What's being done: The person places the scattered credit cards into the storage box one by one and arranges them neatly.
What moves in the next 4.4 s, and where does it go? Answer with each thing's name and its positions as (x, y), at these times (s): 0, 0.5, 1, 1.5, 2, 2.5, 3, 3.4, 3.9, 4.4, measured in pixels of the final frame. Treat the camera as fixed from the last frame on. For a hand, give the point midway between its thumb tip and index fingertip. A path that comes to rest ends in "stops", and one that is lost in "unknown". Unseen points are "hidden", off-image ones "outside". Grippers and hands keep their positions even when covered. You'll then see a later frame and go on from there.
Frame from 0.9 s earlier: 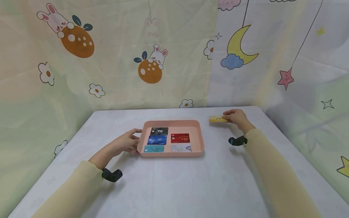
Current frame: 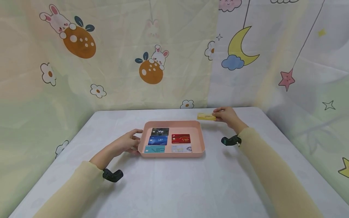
gold VIP card: (207, 117) (198, 117) (189, 121) (182, 124) (183, 124) (181, 127) (180, 132) stops
right hand: (215, 113) (206, 112) (197, 115) (191, 119) (192, 119) (191, 122) (186, 129) (184, 143) stops

